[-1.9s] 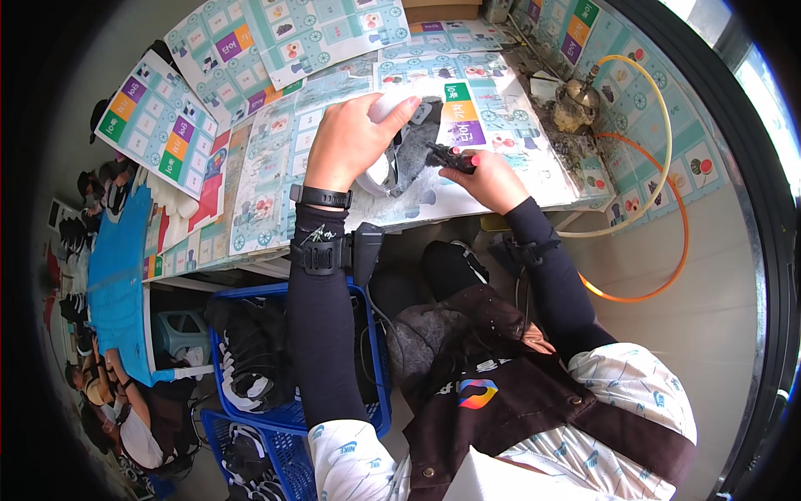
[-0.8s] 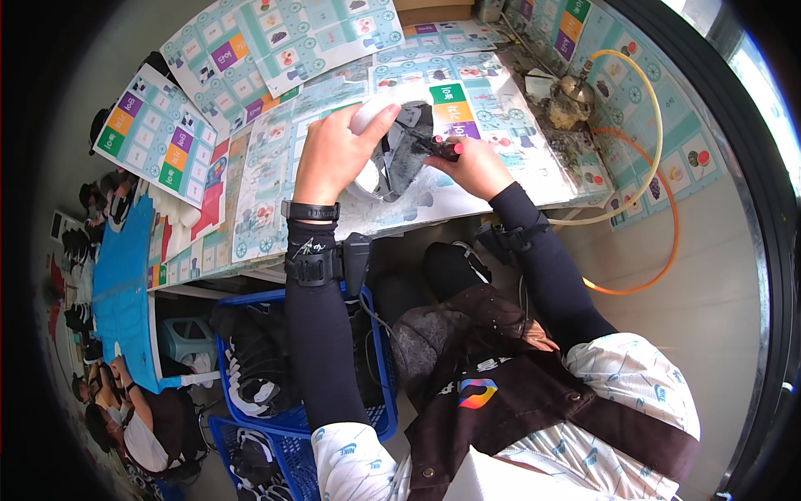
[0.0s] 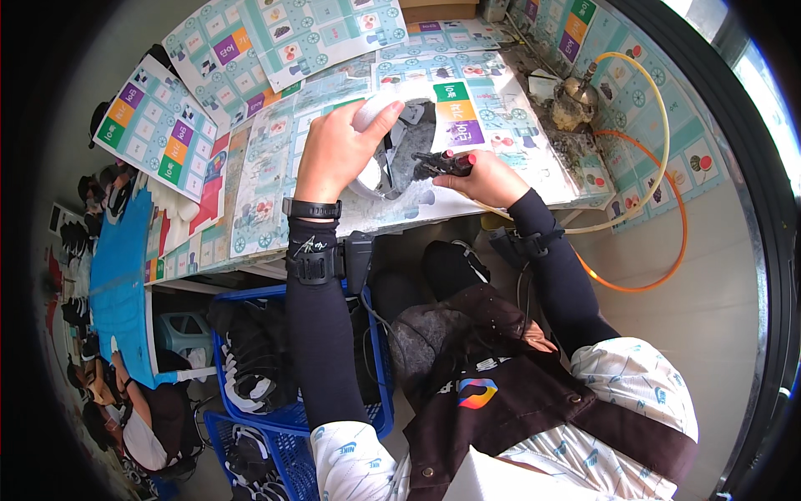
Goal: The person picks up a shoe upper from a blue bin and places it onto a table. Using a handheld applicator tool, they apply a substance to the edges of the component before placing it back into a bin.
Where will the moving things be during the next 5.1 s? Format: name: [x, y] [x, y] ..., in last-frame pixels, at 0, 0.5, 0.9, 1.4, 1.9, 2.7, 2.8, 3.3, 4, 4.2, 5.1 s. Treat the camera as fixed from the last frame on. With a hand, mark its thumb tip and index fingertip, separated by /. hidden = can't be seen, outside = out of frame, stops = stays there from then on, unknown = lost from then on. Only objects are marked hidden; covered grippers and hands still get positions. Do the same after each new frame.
black and gray shoe upper with white collar: [399, 145] [400, 144] [397, 145] [399, 145] [402, 142] [236, 307] [233, 311] [235, 316] [120, 251] stops
black spray gun with red knobs and hoses: [446, 164] [445, 172] [450, 161] [452, 150] [461, 144] [503, 132] [503, 133] [498, 130] [486, 156] stops
left hand: [400, 104]/[377, 106] [402, 105]/[378, 106] [402, 107]/[377, 109] [402, 107]/[377, 108] [409, 104]/[381, 104] [232, 353]/[229, 350] [233, 352]/[225, 350] [233, 354]/[228, 352] [127, 311]/[141, 311] [297, 350]/[291, 350] [288, 331]/[290, 328]
right hand: [439, 177]/[448, 168] [437, 186]/[453, 181] [439, 176]/[454, 171] [441, 161]/[461, 157] [449, 156]/[468, 155] [497, 141]/[505, 130] [502, 142]/[510, 133] [498, 138]/[509, 133] [475, 182]/[468, 153] [450, 236]/[437, 218] [359, 315]/[331, 298]

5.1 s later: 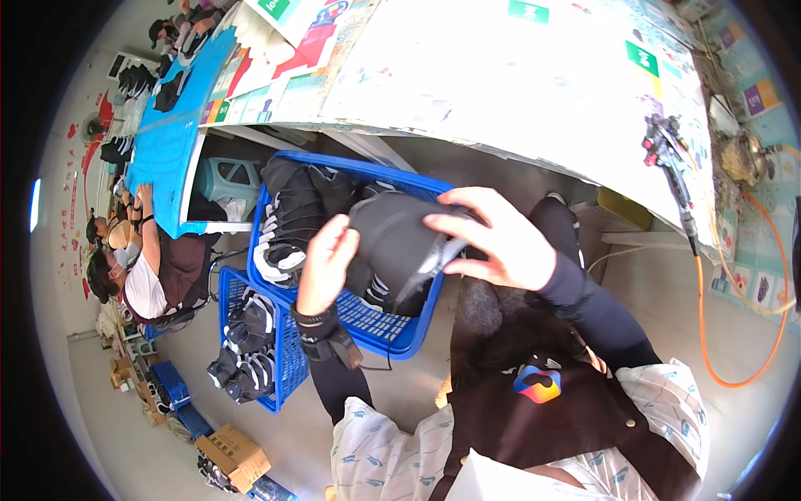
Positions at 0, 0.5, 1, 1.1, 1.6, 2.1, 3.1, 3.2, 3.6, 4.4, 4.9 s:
black and gray shoe upper with white collar: [403, 244] [517, 275] [538, 295] [538, 289] [555, 217] [617, 88] [648, 98] [653, 104] [650, 108] [650, 122] [639, 114]
black spray gun with red knobs and hoses: [666, 150] [666, 150] [666, 150] [666, 150] [666, 150] [637, 126] [650, 152] [649, 148] [639, 141] [629, 136] [626, 141]
left hand: [356, 230]/[359, 226] [475, 293]/[479, 264] [486, 275]/[485, 276] [486, 263]/[487, 269] [454, 281]/[425, 216] [622, 21]/outside [641, 53]/[635, 36] [649, 57]/[643, 42] [646, 58]/[645, 40] [648, 76]/[657, 55] [640, 66]/[649, 46]
right hand: [466, 252]/[445, 220] [541, 272]/[538, 248] [561, 260]/[562, 263] [559, 255]/[556, 249] [623, 192]/[644, 152] [647, 153]/[653, 136] [653, 180]/[644, 169] [651, 172]/[646, 162] [643, 164]/[637, 157] [642, 150]/[631, 150] [637, 154]/[628, 156]

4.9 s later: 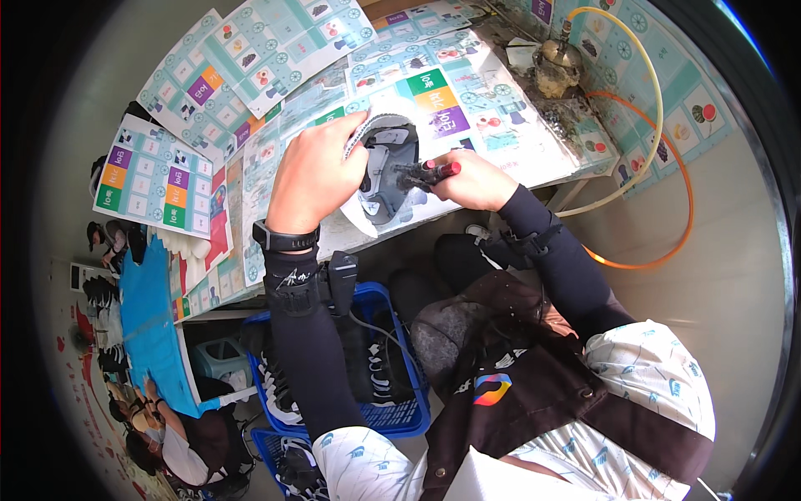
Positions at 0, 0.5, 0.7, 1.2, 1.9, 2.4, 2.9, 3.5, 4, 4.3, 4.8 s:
black spray gun with red knobs and hoses: [425, 174] [426, 165] [422, 177] [428, 172] [431, 188] [433, 189] [435, 179] [524, 145] [619, 182] [614, 184] [609, 186]
right hand: [437, 176]/[438, 181] [437, 176]/[437, 177] [435, 183]/[434, 185] [440, 183]/[440, 184] [445, 197]/[442, 193] [445, 197]/[445, 197] [447, 191]/[445, 187] [551, 170]/[513, 161] [627, 206]/[615, 208] [620, 208]/[608, 210] [614, 212]/[599, 207]

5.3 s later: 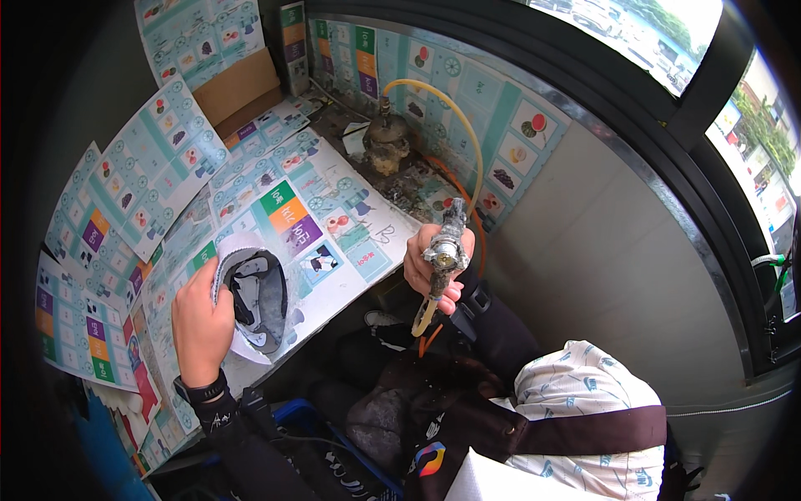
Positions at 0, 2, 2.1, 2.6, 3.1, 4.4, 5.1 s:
black spray gun with red knobs and hoses: [447, 248] [306, 278] [308, 268] [308, 267] [311, 279] [310, 283] [302, 278]
right hand: [464, 264]/[444, 276] [316, 282]/[317, 275] [319, 275]/[319, 268] [320, 272]/[319, 269] [323, 285]/[317, 280] [321, 289]/[320, 284] [309, 285]/[311, 285]

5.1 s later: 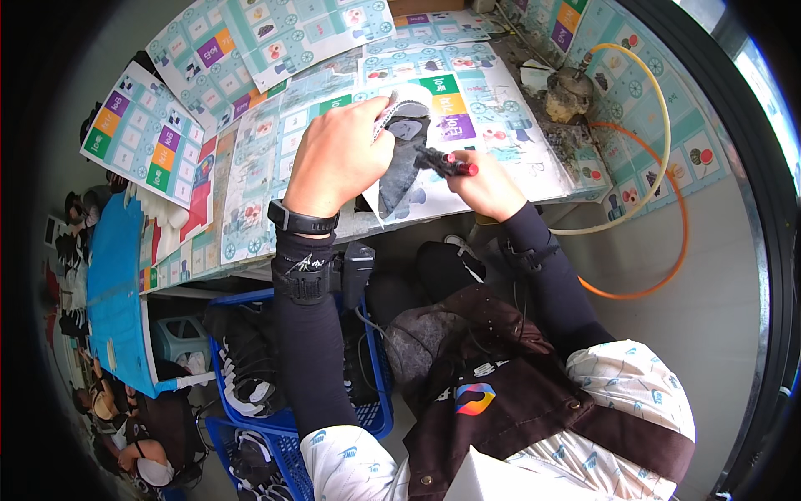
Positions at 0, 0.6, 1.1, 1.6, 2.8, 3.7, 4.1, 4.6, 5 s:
black spray gun with red knobs and hoses: [446, 164] [427, 159] [421, 168] [422, 173] [426, 192] [432, 184] [450, 158] stops
left hand: [380, 126]/[387, 100] [374, 130]/[381, 101] [371, 129]/[376, 103] [369, 129]/[374, 106] [367, 130]/[371, 106] [370, 127]/[374, 106] stops
right hand: [451, 173]/[448, 175] [437, 172]/[433, 163] [429, 171]/[428, 178] [431, 186]/[432, 188] [444, 203]/[448, 206] [445, 196]/[450, 195] [458, 175]/[459, 176] [457, 165]/[458, 166] [461, 167]/[461, 165]

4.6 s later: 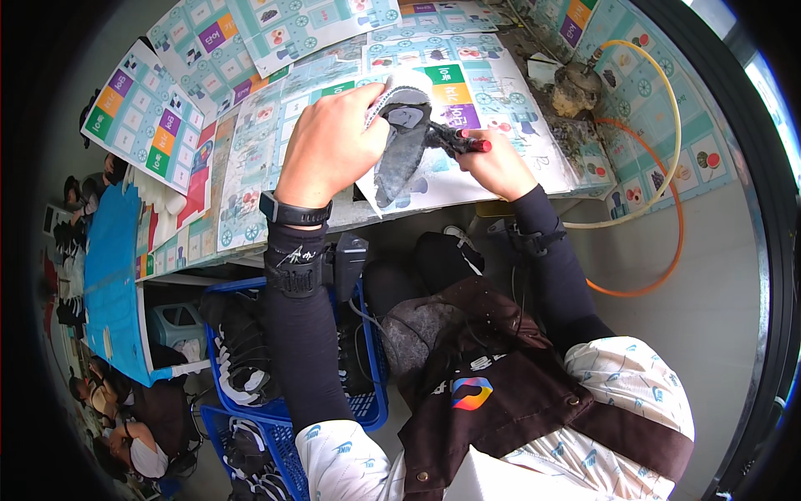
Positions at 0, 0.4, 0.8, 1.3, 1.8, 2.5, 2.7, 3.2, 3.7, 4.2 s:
black spray gun with red knobs and hoses: [456, 142] [458, 144] [458, 142] [449, 148] [437, 152] [441, 154] [433, 158] [442, 149] [446, 153] [454, 153]
right hand: [463, 155]/[464, 156] [467, 156]/[467, 155] [470, 155]/[463, 145] [458, 163]/[456, 159] [446, 167]/[444, 163] [446, 170]/[446, 165] [442, 174]/[438, 162] [449, 162]/[442, 154] [449, 169]/[447, 156] [461, 163]/[462, 154]

